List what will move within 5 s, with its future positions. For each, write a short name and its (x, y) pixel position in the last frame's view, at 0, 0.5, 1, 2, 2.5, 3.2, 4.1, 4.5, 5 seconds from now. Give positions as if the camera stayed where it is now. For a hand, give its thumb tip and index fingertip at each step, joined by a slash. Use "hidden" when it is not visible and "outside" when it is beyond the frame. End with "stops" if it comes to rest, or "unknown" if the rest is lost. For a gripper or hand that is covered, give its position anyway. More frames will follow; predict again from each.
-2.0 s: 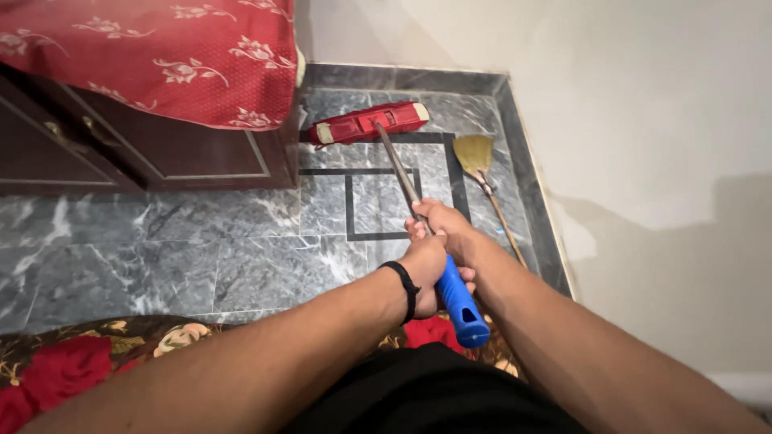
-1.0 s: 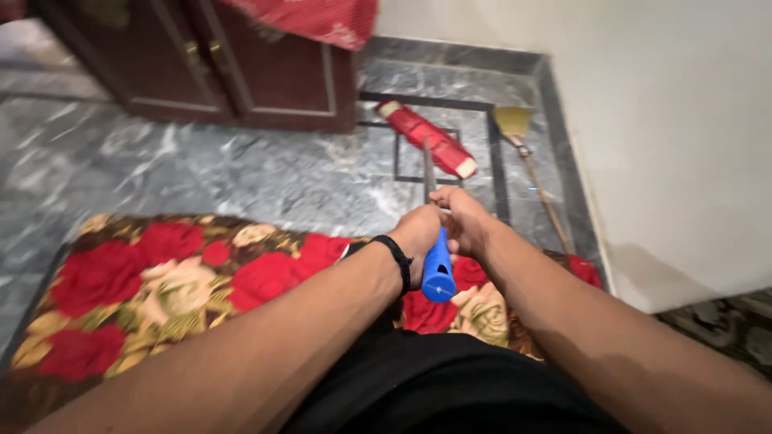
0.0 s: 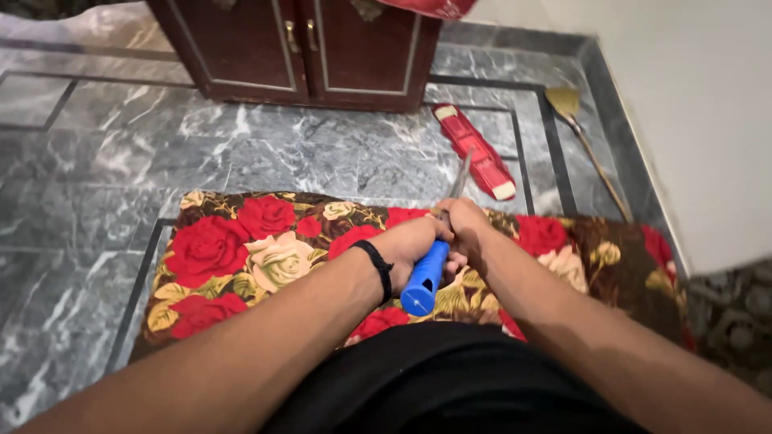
red flat mop with metal pole and blue grip: (457, 188) (420, 203) (408, 182) (360, 102) (359, 62) (300, 12) outside outside outside
left hand: (452, 236)/(460, 248) (414, 249)/(416, 259) (384, 220)/(392, 233) (325, 82)/(329, 96) (324, 46)/(325, 53) (274, 17)/(266, 18) (140, 1)/(135, 5) outside outside
right hand: (439, 202)/(433, 213) (408, 212)/(403, 223) (392, 193)/(394, 209) (385, 110)/(378, 120) (373, 84)/(360, 93) (313, 34)/(295, 45) (175, 4)/(161, 15) outside outside

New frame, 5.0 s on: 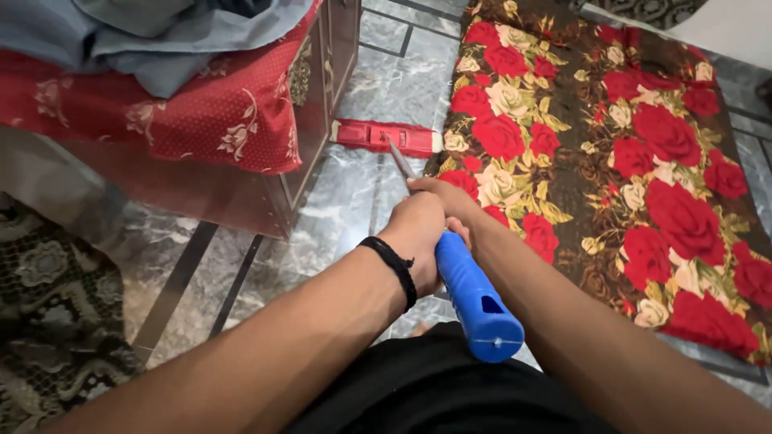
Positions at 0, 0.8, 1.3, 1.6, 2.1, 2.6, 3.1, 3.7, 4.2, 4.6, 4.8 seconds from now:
red flat mop with metal pole and blue grip: (408, 172) (348, 307) (356, 307) (364, 251) (387, 158) (410, 68) (436, 32) (452, 17) (446, 41) (404, 80) (398, 96)
left hand: (440, 210)/(447, 210) (387, 389)/(394, 401) (388, 372)/(400, 380) (394, 304)/(400, 307) (423, 198)/(423, 192) (437, 91)/(435, 94) (457, 48)/(461, 58) (466, 44)/(469, 47) (455, 70)/(461, 75) (415, 111)/(422, 110) (408, 132)/(412, 140)
right hand: (409, 181)/(407, 204) (358, 303)/(363, 309) (364, 300)/(371, 319) (367, 250)/(374, 277) (390, 169)/(391, 183) (408, 88)/(405, 103) (432, 51)/(441, 67) (450, 31)/(469, 38) (444, 60)/(447, 61) (401, 109)/(408, 108) (396, 119)/(396, 126)

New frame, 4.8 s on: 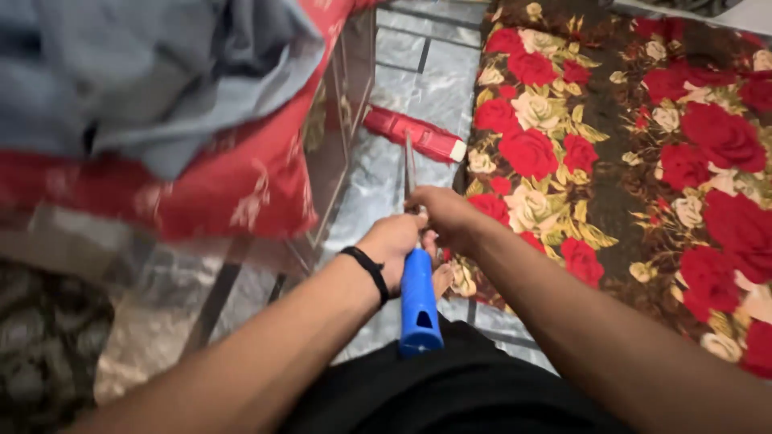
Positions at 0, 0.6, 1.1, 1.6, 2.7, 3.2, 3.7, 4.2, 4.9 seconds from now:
red flat mop with metal pole and blue grip: (410, 180) (426, 271) (458, 389) (493, 391) (441, 224) (467, 150) (472, 107) (472, 112) (434, 174)
left hand: (422, 216)/(427, 224) (454, 301)/(454, 312) outside outside (464, 263)/(475, 279) (491, 186)/(501, 196) (491, 135)/(501, 147) (494, 141)/(502, 151) (459, 204)/(465, 214)
right hand: (409, 204)/(409, 211) (428, 292)/(437, 312) (460, 406)/(468, 416) (491, 405)/(492, 419) (441, 244)/(445, 255) (467, 171)/(476, 178) (467, 129)/(474, 137) (469, 134)/(472, 141) (434, 193)/(444, 203)

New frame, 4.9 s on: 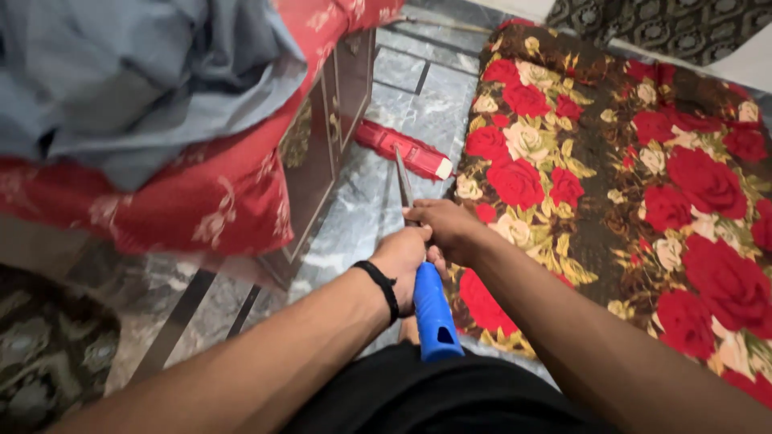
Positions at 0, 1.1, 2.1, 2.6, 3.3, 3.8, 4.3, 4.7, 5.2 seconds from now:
red flat mop with metal pole and blue grip: (407, 194) (396, 317) (421, 404) (411, 317) (412, 226) (448, 170) (450, 147) (444, 163) (418, 223)
left hand: (427, 226)/(432, 237) (416, 375)/(426, 391) outside (436, 370)/(449, 398) (431, 268)/(442, 294) (465, 199)/(479, 213) (468, 176)/(479, 192) (463, 195)/(478, 211) (437, 258)/(448, 278)
right hand: (405, 213)/(413, 223) (396, 338)/(400, 319) (417, 426)/(416, 421) (409, 339)/(408, 340) (411, 246)/(414, 256) (444, 191)/(451, 202) (447, 172)/(452, 182) (441, 189)/(447, 199) (416, 247)/(422, 258)

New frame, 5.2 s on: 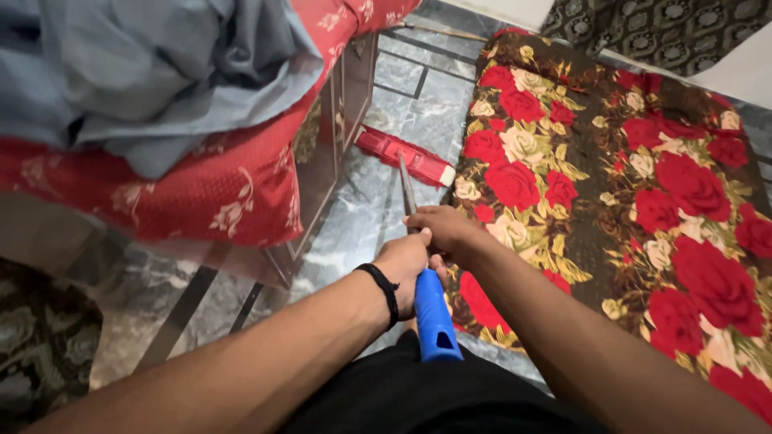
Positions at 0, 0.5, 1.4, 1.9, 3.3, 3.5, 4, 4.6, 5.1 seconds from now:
red flat mop with metal pole and blue grip: (409, 198) (401, 253) (410, 358) (413, 349) (410, 187) (425, 174) (433, 132) (430, 145) (414, 195)
left hand: (426, 228)/(436, 246) (422, 289)/(433, 308) (434, 413)/outside (436, 405)/(453, 430) (423, 219)/(433, 238) (436, 204)/(447, 218) (447, 159)/(461, 173) (444, 173)/(457, 187) (431, 226)/(444, 245)
right hand: (407, 221)/(412, 231) (400, 274)/(408, 286) (406, 380)/(404, 376) (409, 373)/(405, 364) (406, 210)/(407, 219) (420, 195)/(423, 206) (428, 154)/(433, 164) (426, 168)/(428, 176) (411, 215)/(417, 227)

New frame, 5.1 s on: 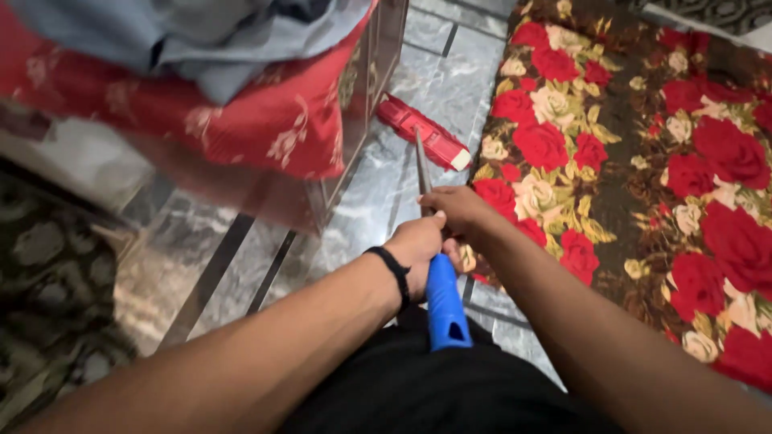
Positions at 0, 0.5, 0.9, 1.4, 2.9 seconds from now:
red flat mop with metal pole and blue grip: (425, 180) (389, 264) (352, 334) outside outside
left hand: (441, 210)/(452, 230) (407, 303)/(420, 321) (372, 380)/(382, 403) outside outside
right hand: (420, 199)/(426, 211) (388, 283)/(397, 298) (350, 355)/(359, 366) outside outside

